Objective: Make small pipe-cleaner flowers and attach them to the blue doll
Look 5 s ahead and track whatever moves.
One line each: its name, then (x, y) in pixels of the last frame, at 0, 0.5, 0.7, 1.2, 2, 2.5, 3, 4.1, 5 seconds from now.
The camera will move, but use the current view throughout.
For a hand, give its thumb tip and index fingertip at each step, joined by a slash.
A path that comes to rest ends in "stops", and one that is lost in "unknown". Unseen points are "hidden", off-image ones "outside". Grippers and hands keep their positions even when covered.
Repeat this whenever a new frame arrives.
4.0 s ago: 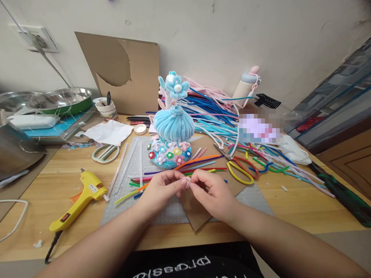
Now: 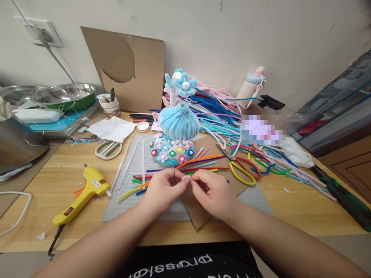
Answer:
left hand: (192, 179)/(187, 182) (191, 181)/(186, 183) (191, 178)/(186, 180) (190, 179)/(190, 185) (189, 179)/(187, 179) (189, 178)/(189, 179) (192, 183)/(192, 182) (190, 178)/(187, 178) (190, 175)/(186, 174)
right hand: (193, 182)/(192, 187) (191, 183)/(189, 183) (191, 185)/(186, 180) (186, 185)/(186, 178) (190, 179)/(188, 174) (189, 179)/(188, 176) (190, 184)/(190, 178) (190, 177)/(191, 177) (188, 176)/(191, 179)

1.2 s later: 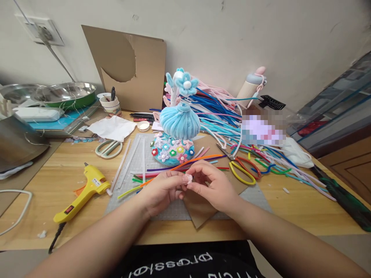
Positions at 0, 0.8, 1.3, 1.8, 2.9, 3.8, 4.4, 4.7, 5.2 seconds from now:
left hand: (191, 178)/(191, 184) (189, 178)/(188, 178) (190, 177)/(190, 179) (193, 182)/(192, 181) (191, 178)/(188, 178) (191, 175)/(186, 174) (193, 177)/(189, 175) (194, 177)/(190, 177) (192, 178)/(188, 183)
right hand: (187, 184)/(187, 177) (190, 179)/(188, 173) (190, 178)/(189, 175) (191, 183)/(191, 178) (190, 177)/(191, 176) (189, 175)/(192, 178) (189, 175)/(191, 178) (190, 176)/(192, 180) (190, 178)/(190, 183)

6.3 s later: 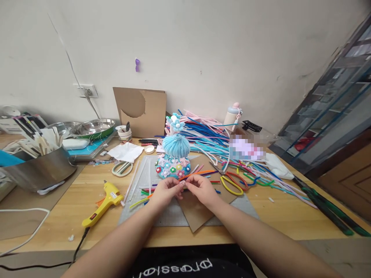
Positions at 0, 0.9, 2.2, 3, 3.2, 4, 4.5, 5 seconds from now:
small pink pipe-cleaner flower: (183, 183) (180, 154) (180, 156) (181, 164) (173, 180) (176, 180) (187, 202) (148, 169)
orange pipe cleaner: (193, 174) (193, 174) (193, 174) (193, 174) (193, 174) (193, 174) (193, 174) (176, 182)
left hand: (185, 183)/(181, 187) (175, 176)/(175, 182) (175, 177)/(176, 183) (175, 177)/(172, 173) (174, 181)/(174, 175) (178, 178)/(174, 183) (191, 202)/(189, 204) (150, 168)/(148, 171)
right hand: (185, 183)/(187, 185) (184, 153)/(186, 158) (185, 155)/(185, 157) (188, 165)/(187, 167) (179, 181)/(178, 183) (188, 179)/(185, 177) (198, 164)/(196, 167) (190, 176)/(190, 177)

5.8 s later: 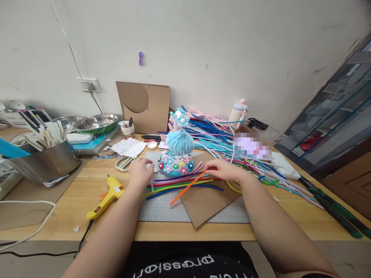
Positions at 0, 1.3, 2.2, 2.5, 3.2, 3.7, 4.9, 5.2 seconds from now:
yellow pipe cleaner: (174, 186) (186, 185) (188, 172) (183, 187) (188, 187) stops
left hand: (155, 165)/(154, 166) (173, 186)/(178, 187) (172, 177)/(172, 180) (170, 187)/(171, 190) (175, 192)/(174, 194) (157, 171)/(158, 169) (180, 208)/(186, 210) (145, 170)/(146, 171)
right hand: (206, 172)/(206, 176) (207, 179)/(206, 181) (209, 164)/(208, 166) (201, 168)/(199, 169) (215, 160)/(211, 165) (201, 165)/(199, 169) (205, 209)/(197, 196) (197, 202)/(193, 208)

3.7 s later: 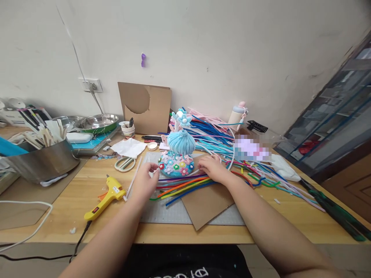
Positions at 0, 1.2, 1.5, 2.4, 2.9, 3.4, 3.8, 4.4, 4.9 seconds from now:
white pipe cleaner: hidden (194, 205) (194, 203) (193, 209) (192, 207) (176, 190) (189, 184) (178, 201) (179, 205)
pair of translucent glue sticks: (149, 169) (149, 169) (149, 169) (148, 181) (139, 179) (141, 172) (160, 179) (175, 187) (178, 192)
left hand: (158, 171)/(159, 169) (181, 208)/(187, 210) (146, 170)/(146, 171) (157, 162)/(154, 160) (145, 154)/(142, 156) (153, 183)/(154, 182) (167, 191)/(173, 193) (177, 196)/(178, 211) (179, 199)/(177, 216)
right hand: (202, 166)/(200, 170) (207, 209)/(199, 196) (198, 203)/(195, 209) (197, 209)/(194, 215) (196, 207)/(196, 215) (178, 192)/(175, 197) (191, 187)/(187, 196) (181, 203)/(186, 217) (181, 203)/(178, 203)

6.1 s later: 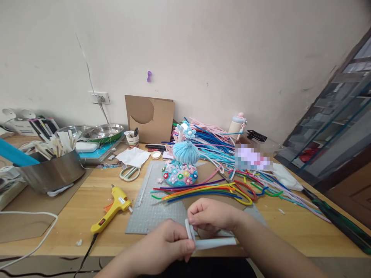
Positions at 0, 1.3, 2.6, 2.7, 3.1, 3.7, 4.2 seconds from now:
white pipe cleaner: (190, 230) (181, 213) (179, 210) (179, 211) (183, 234) (182, 215) (183, 221)
pair of translucent glue sticks: (206, 244) (187, 208) (182, 206) (182, 206) (193, 235) (184, 211) (183, 221)
left hand: (197, 244)/(187, 265) (182, 208)/(177, 229) (177, 207)/(175, 226) (177, 209)/(175, 227) (185, 235)/(175, 255) (179, 215)/(174, 235) (183, 222)/(167, 241)
right hand: (187, 224)/(195, 234) (189, 219)/(193, 228) (189, 217)/(184, 221) (185, 219)/(184, 223) (188, 230)/(192, 230) (187, 215)/(183, 216) (190, 216)/(181, 221)

